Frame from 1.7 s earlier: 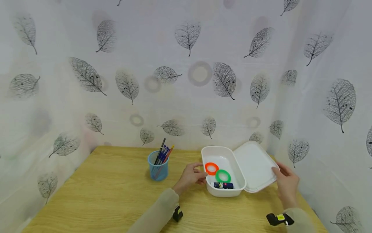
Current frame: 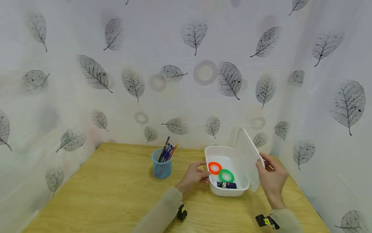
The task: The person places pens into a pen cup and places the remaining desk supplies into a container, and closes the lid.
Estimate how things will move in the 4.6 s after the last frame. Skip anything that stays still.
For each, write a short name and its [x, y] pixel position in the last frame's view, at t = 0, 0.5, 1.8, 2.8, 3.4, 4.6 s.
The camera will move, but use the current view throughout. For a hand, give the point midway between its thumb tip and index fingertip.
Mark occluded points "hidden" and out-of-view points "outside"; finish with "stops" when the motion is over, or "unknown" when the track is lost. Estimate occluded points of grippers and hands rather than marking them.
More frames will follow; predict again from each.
white plastic container lid: [249, 158] [246, 157] [230, 162] [226, 167] [225, 167] [222, 166]
left hand: [208, 168] [208, 168] [206, 169] [205, 161] stops
right hand: [261, 157] [255, 156] [219, 172] [209, 182] [209, 184] [226, 173]

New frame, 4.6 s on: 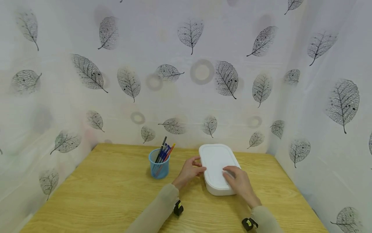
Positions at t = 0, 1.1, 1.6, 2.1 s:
right hand: [223, 172] [235, 162] stops

